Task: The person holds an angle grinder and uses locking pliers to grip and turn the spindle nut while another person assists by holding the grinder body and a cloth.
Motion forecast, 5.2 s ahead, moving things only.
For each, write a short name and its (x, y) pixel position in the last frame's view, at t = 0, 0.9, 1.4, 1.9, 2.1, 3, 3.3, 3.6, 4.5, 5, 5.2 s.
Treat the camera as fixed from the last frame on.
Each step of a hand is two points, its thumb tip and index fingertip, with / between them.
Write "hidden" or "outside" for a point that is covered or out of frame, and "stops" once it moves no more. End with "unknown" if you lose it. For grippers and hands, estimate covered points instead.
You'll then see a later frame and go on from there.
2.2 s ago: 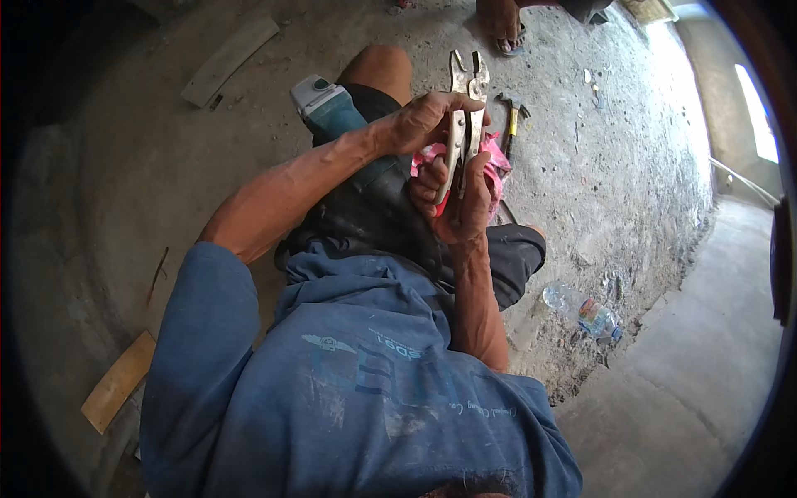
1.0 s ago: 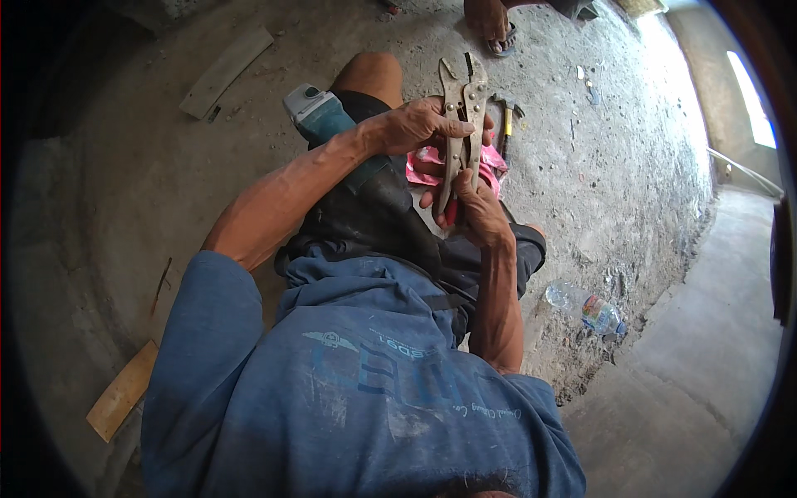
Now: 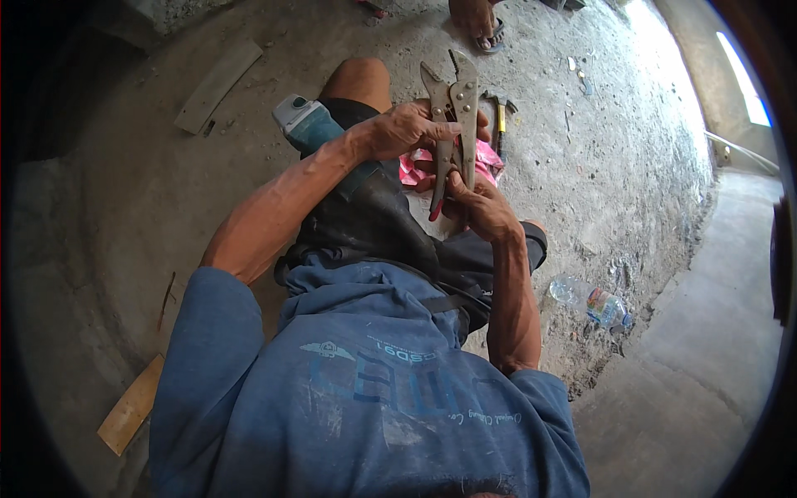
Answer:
silver locking pliers with red tip: (455, 132) (458, 131) (462, 132) (464, 137) (461, 135) (467, 136) (464, 137) (463, 136) (475, 145) (472, 143) (475, 151)
left hand: (463, 126)/(483, 121) (458, 135)/(483, 120) (459, 142)/(481, 124) (461, 141)/(478, 130) (459, 141)/(478, 128) (465, 132)/(481, 128) (461, 136)/(473, 128) (464, 138)/(477, 129) (467, 145)/(471, 143) (467, 144)/(465, 143) (470, 151)/(476, 137)
right hand: (445, 177)/(428, 175) (471, 163)/(437, 163) (465, 159)/(436, 176) (485, 162)/(439, 161) (483, 159)/(433, 159) (488, 148)/(442, 185) (490, 146)/(436, 172) (488, 148)/(439, 164) (507, 166)/(457, 155) (515, 172)/(451, 154) (517, 171)/(454, 154)

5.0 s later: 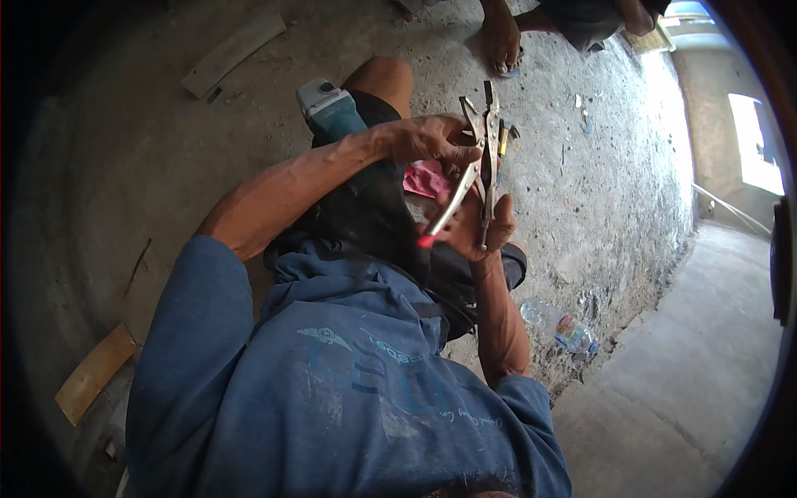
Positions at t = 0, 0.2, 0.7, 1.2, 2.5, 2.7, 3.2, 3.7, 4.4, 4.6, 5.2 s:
silver locking pliers with red tip: (482, 162) (484, 170) (485, 164) (491, 161) (480, 179) (476, 181) (466, 195) (480, 186) (458, 175) (455, 175) (448, 177)
teal angle grinder: (345, 131) (345, 131) (345, 131) (345, 131) (345, 131) (345, 131) (345, 131) (345, 131) (345, 131) (350, 158) (357, 144)
left hand: (480, 163)/(474, 161) (483, 170)/(487, 157) (476, 165)/(498, 149) (473, 123)/(488, 131) (462, 100)/(464, 133) (460, 94)/(457, 113) (467, 134)/(456, 110) (472, 104)/(440, 63) (364, 100)/(308, 58) (339, 113)/(278, 108) (337, 119)/(335, 82)
right hand: (516, 196)/(460, 169) (517, 196)/(464, 170) (516, 209)/(449, 185) (478, 199)/(454, 199) (475, 208)/(452, 205) (474, 210)/(450, 210) (450, 210)/(465, 197) (456, 219)/(451, 221) (405, 230)/(423, 204) (400, 234)/(422, 203) (400, 237)/(424, 207)

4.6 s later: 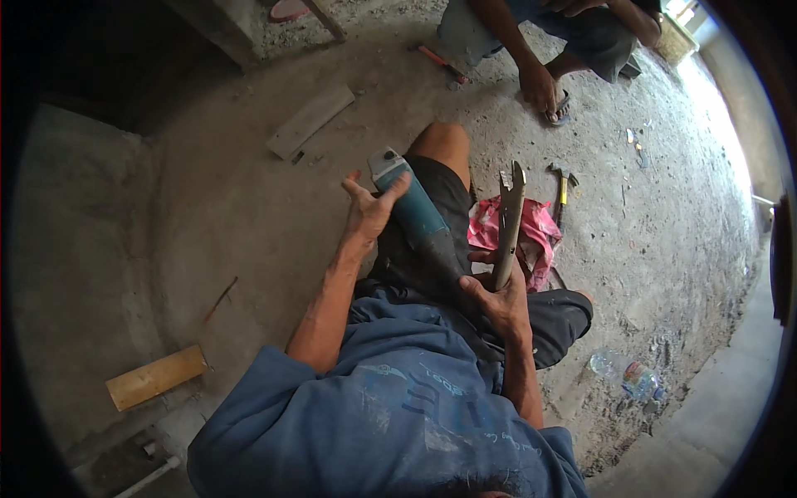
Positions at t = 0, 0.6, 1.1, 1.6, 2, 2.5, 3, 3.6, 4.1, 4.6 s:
silver locking pliers with red tip: (509, 225) (503, 227) (502, 198) (495, 177) (491, 176) (490, 177) (488, 180) (488, 176) (485, 178) (488, 186)
teal angle grinder: (417, 214) (422, 202) (437, 196) (447, 198) (450, 199) (451, 202) (451, 206) stops
left hand: (404, 175)/(355, 171) (403, 180)/(400, 148) (399, 139)/(436, 143) (413, 138)/(442, 143) (424, 146)/(446, 146) (420, 146)/(448, 146) (420, 149)/(461, 152) stops
right hand: (462, 281)/(483, 253) (462, 284)/(484, 256) (497, 231)/(495, 245) (493, 208)/(492, 227) (489, 210)/(498, 226) (485, 212)/(499, 235) (483, 214)/(497, 237) (482, 210)/(499, 238) (481, 215)/(498, 235) (482, 226)/(487, 224)

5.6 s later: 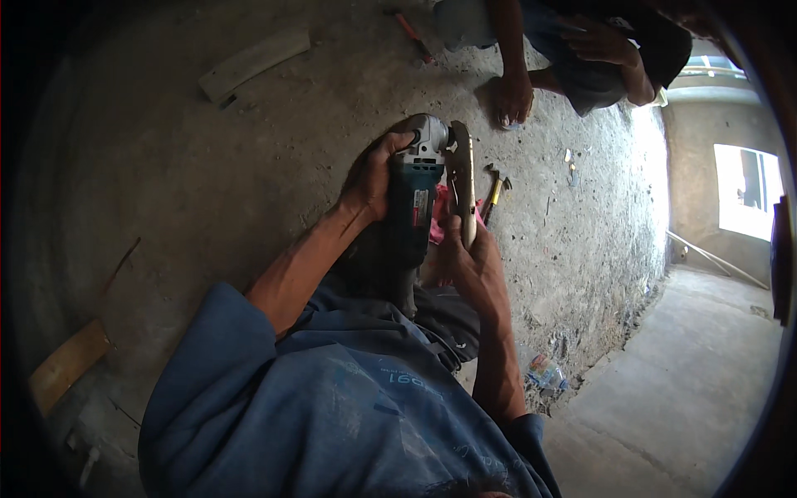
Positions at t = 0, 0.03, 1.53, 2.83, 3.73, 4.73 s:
silver locking pliers with red tip: (463, 186) (464, 186) (470, 197) (468, 200) (468, 198) (477, 202)
teal angle grinder: (415, 200) (414, 201) (424, 208) stops
left hand: (407, 137)/(436, 155) (406, 136)/(436, 155) (419, 137)/(458, 159) (424, 138)/(458, 156) (424, 140)/(460, 162) (430, 142)/(458, 162)
right hand: (449, 220)/(446, 240) (450, 219)/(448, 241) (454, 232)/(452, 231) (463, 219)/(444, 238) (462, 217)/(449, 232) (456, 242)/(467, 239)

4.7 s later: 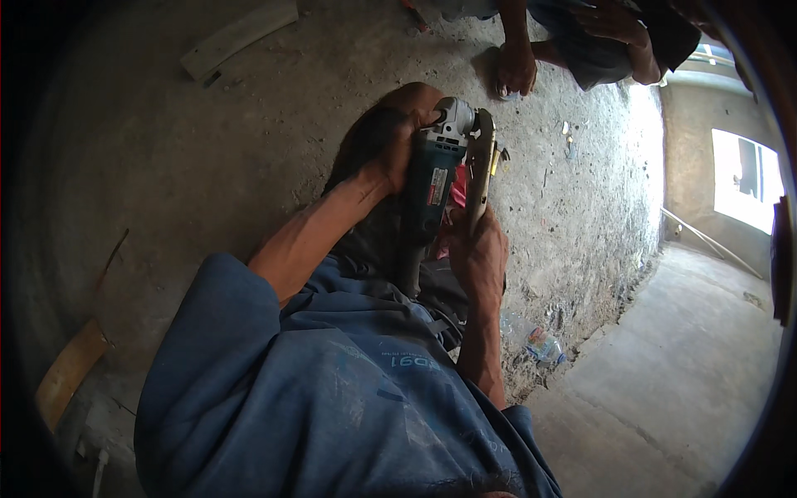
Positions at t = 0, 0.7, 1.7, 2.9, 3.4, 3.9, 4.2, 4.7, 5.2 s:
silver locking pliers with red tip: (479, 174) (481, 175) (466, 168) (491, 203) (485, 192) (495, 184) (484, 165) (454, 145) (450, 140)
teal angle grinder: (431, 182) (432, 183) (419, 180) (392, 174) (370, 183) (389, 180) stops
left hand: (430, 112)/(460, 132) (432, 112)/(462, 138) (415, 105)/(441, 130) (414, 118)/(394, 120) (404, 132)/(333, 83) (443, 143)/(447, 115) (480, 148)/(445, 144) (478, 133)/(468, 145) (470, 126)/(458, 135)
right hand: (457, 216)/(468, 212) (459, 218)/(469, 214) (455, 221)/(451, 204) (491, 221)/(463, 213) (500, 220)/(453, 188) (506, 221)/(464, 190) (503, 202)/(458, 174) (494, 181)/(439, 184) (475, 203)/(450, 204)

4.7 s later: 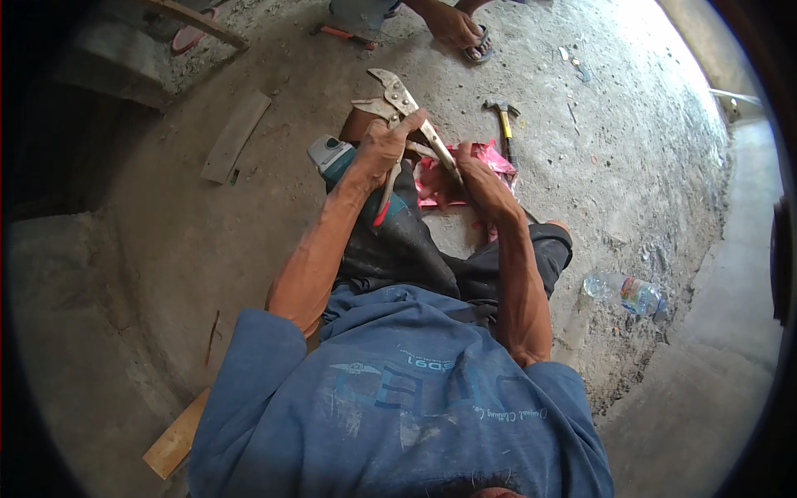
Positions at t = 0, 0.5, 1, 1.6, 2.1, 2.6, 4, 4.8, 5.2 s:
silver locking pliers with red tip: (412, 134) (415, 131) (411, 129) (412, 129) (413, 131) (413, 131) (434, 137) (434, 143) (415, 134)
left hand: (424, 111)/(428, 127) (422, 108)/(422, 122) (423, 109)/(425, 126) (423, 113)/(424, 128) (424, 112)/(427, 125) (424, 108)/(425, 126) (434, 117)/(457, 133) (421, 120)/(452, 128) (390, 108)/(434, 120)
right hand: (465, 144)/(427, 175) (470, 175)/(453, 187) (480, 166)/(474, 198) (474, 170)/(470, 190) (479, 157)/(463, 187) (467, 171)/(467, 182) (474, 164)/(408, 151) (444, 157)/(414, 173) (408, 197)/(401, 181)

